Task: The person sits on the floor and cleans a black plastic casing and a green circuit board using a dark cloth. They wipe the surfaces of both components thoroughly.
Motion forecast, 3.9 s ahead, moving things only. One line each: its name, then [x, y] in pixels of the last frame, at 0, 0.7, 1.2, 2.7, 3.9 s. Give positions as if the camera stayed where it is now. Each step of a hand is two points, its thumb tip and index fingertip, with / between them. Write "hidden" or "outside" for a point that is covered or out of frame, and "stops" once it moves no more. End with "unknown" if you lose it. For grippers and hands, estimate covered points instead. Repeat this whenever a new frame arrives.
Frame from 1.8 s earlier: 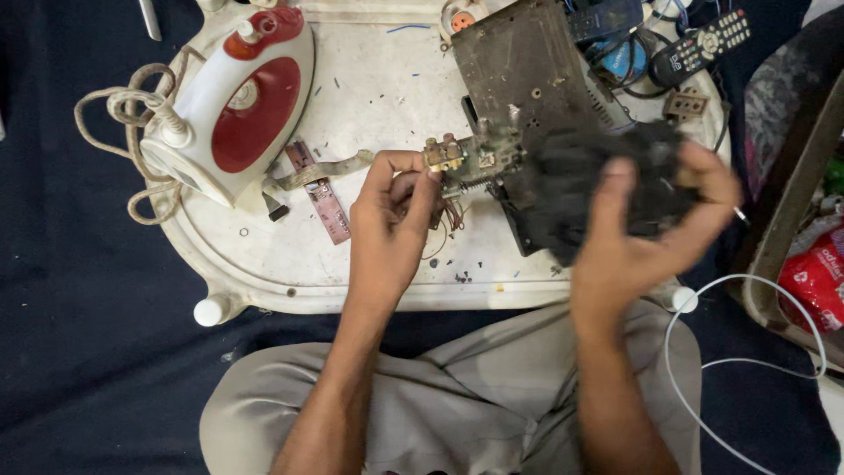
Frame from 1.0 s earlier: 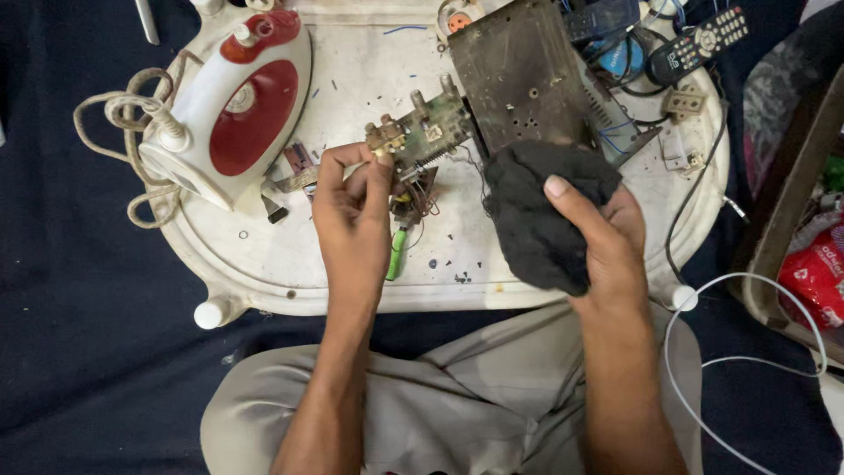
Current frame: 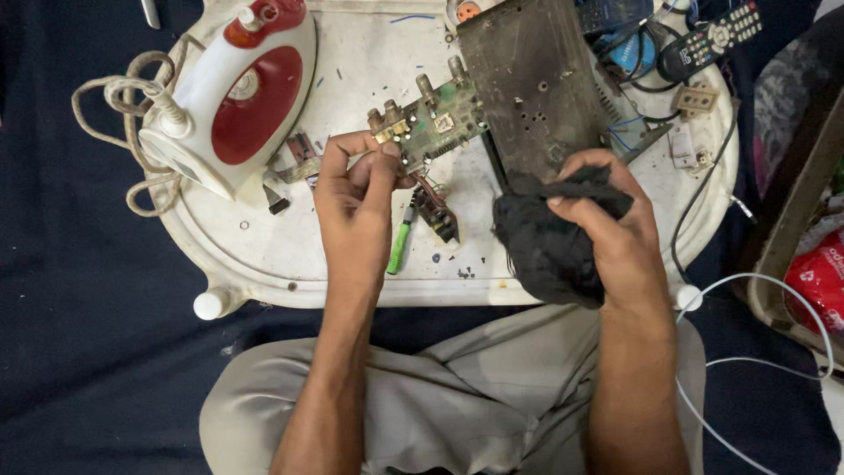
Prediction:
dark cloth: [554, 240] [559, 184] [544, 181] [533, 330] [447, 222]
green circuit board: [433, 121] [448, 125] [465, 134] [434, 125] [560, 128]
left hand: [389, 149]/[385, 148] [403, 158]/[404, 160] [421, 163]/[414, 157] [394, 155]/[388, 154] [415, 209]/[425, 177]
right hand: [555, 202]/[564, 175] [558, 185]/[605, 137] [527, 199]/[558, 136] [507, 297]/[479, 275] [564, 167]/[548, 171]

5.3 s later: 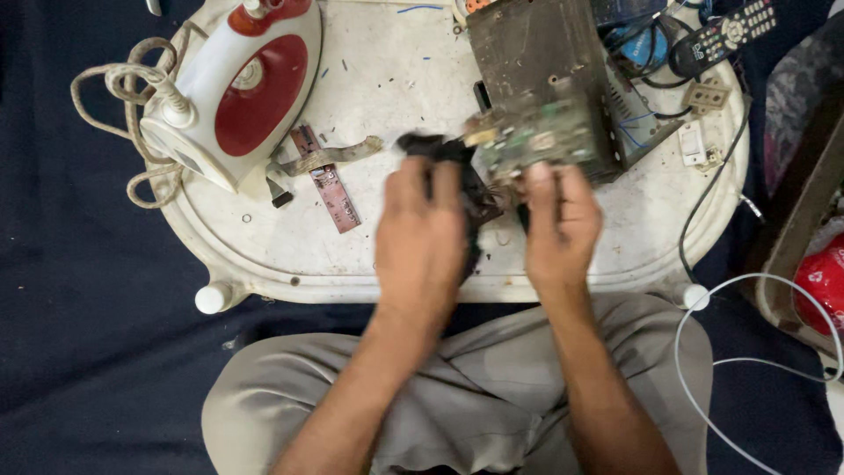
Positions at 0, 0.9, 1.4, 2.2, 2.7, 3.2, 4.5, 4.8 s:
dark cloth: [446, 178] [455, 196] [469, 156] [461, 178] [480, 173] [455, 184] [494, 201] [486, 172]
green circuit board: [538, 140] [551, 138] [559, 133] [588, 125] [566, 136] [566, 142] [617, 132] [590, 138]
left hand: [451, 199]/[454, 163] [449, 190]/[453, 155] [492, 205]/[507, 155] [440, 177]/[433, 146] [492, 187]/[485, 152] [476, 211]/[496, 165] [498, 211]/[495, 175] [509, 208]/[515, 155]
right hand: [540, 167]/[527, 178] [557, 170]/[542, 173] [564, 164]/[549, 170] [578, 168]/[569, 157] [554, 178]/[548, 170] [551, 182]/[543, 177] [600, 173]/[593, 164] [569, 177]/[566, 173]

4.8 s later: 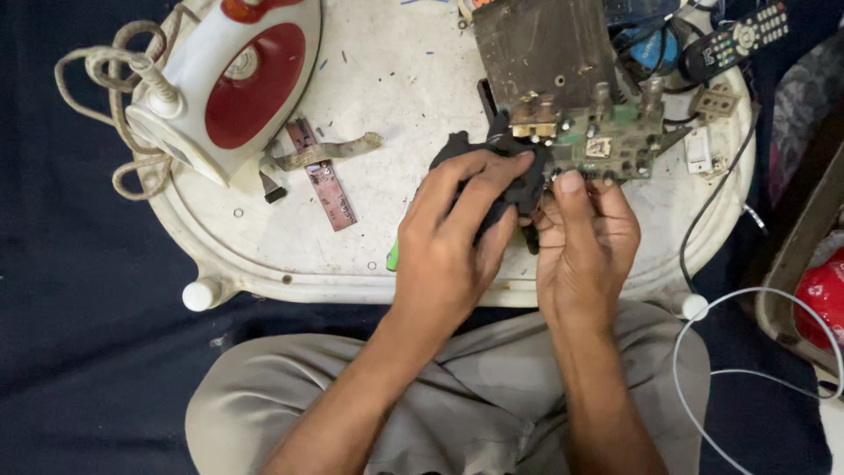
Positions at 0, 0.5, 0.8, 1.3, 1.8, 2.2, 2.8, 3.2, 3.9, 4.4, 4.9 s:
dark cloth: [491, 174] [481, 190] [499, 187] [454, 171] [485, 173] [459, 156] [425, 169] [414, 169] [435, 168] [431, 166] [440, 171]
green circuit board: [596, 140] [602, 136] [604, 133] [597, 127] [565, 128] [547, 143] [540, 146] [526, 142] [532, 144] [536, 149] [525, 159]
left hand: [513, 211]/[523, 158] [484, 192]/[489, 154] [506, 223]/[511, 186] [425, 160]/[428, 133] [479, 205]/[469, 158] [488, 194]/[494, 141] [503, 203]/[510, 171] [507, 200]/[504, 181] [405, 148]/[382, 137] [423, 151]/[409, 111] [445, 157]/[433, 123]
right hand: [574, 179]/[571, 175] [585, 181]/[579, 180] [587, 173]/[580, 169] [581, 166]/[573, 163] [547, 174]/[551, 167] [518, 199]/[532, 173] [521, 205]/[526, 163] [516, 206]/[523, 163] [522, 187]/[526, 159] [522, 189]/[532, 162] [508, 201]/[515, 178]

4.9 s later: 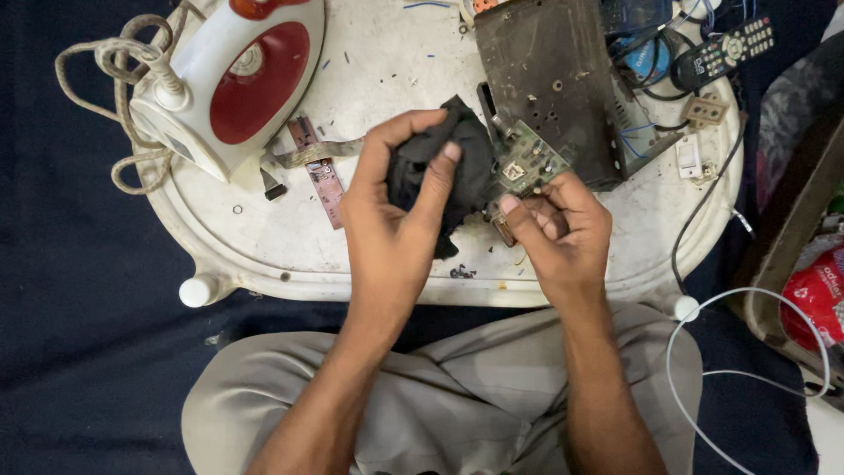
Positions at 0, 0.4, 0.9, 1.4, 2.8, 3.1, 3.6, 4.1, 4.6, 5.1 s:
dark cloth: [444, 169] [456, 165] [434, 169] [436, 170] [414, 177] [421, 195] [424, 192] [416, 171] [441, 190] [416, 198]
green circuit board: [525, 161] [526, 159] [500, 170] [497, 168] [501, 162] [499, 166] [517, 161] [535, 162] [549, 161] [564, 153]
left hand: [451, 156]/[439, 122] [461, 162]/[447, 130] [464, 168]/[444, 136] [461, 159]/[452, 135] [408, 139]/[398, 123] [381, 151]/[388, 129] [432, 178]/[418, 137] [399, 152]/[372, 114] [448, 171]/[444, 122] [407, 188]/[412, 143]
right hand: [507, 202]/[514, 180] [505, 202]/[507, 180] [480, 210]/[485, 190] [482, 210]/[483, 182] [502, 194]/[497, 172] [503, 197]/[498, 170] [513, 190]/[516, 162] [544, 183]/[552, 144] [549, 176]/[554, 137] [569, 167]/[566, 152]

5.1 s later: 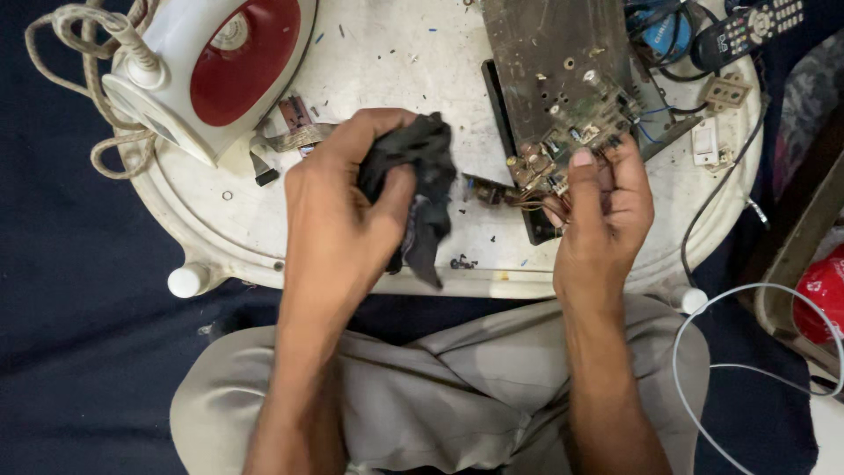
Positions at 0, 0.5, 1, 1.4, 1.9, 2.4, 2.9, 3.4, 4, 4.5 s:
dark cloth: [415, 185] [453, 196] [454, 197] [460, 191] [449, 187] [407, 149] [461, 182] [466, 185] [487, 188] [503, 177]
green circuit board: [575, 136] [584, 140] [573, 139] [576, 134] [571, 141] [561, 141] [595, 131] [577, 133] [587, 136] [569, 131]
left hand: [405, 174]/[411, 124] [456, 204]/[473, 159] [458, 189]/[461, 148] [456, 179]/[461, 145] [448, 167]/[446, 138] [389, 137]/[381, 99] [452, 202]/[469, 153] [464, 181]/[462, 138] [478, 212]/[472, 165] [494, 212]/[505, 146]
right hand: [580, 151]/[577, 135] [589, 154]/[589, 143] [580, 156]/[584, 138] [583, 156]/[587, 136] [574, 161]/[582, 141] [556, 160]/[565, 153] [588, 151]/[600, 158] [566, 154]/[589, 162] [569, 155]/[601, 173] [565, 159]/[573, 162]

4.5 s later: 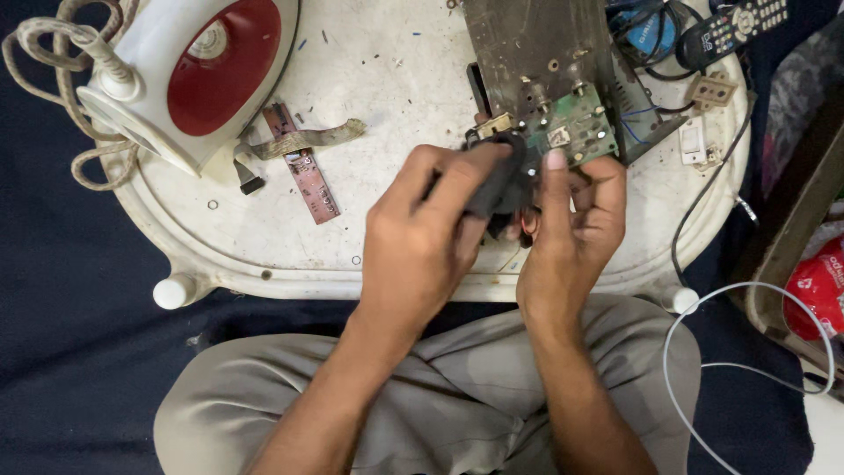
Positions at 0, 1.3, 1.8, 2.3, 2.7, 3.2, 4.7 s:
dark cloth: [491, 179] [458, 166] [491, 157] [464, 157] [502, 170] [459, 176] [443, 155]
green circuit board: [557, 132] [573, 124] [572, 119] [556, 121] [550, 122] [542, 125] [553, 114]
left hand: [483, 215]/[492, 149] [468, 208]/[499, 145] [482, 196]/[500, 130] [481, 195]/[506, 129] [488, 207]/[504, 136] [506, 222]/[542, 157] [426, 169]/[427, 116]
right hand: [553, 161]/[561, 163] [575, 159]/[583, 167] [558, 157]/[566, 158] [536, 170]/[551, 168] [531, 178]/[551, 159] [532, 177]/[543, 168] [533, 179]/[554, 157]

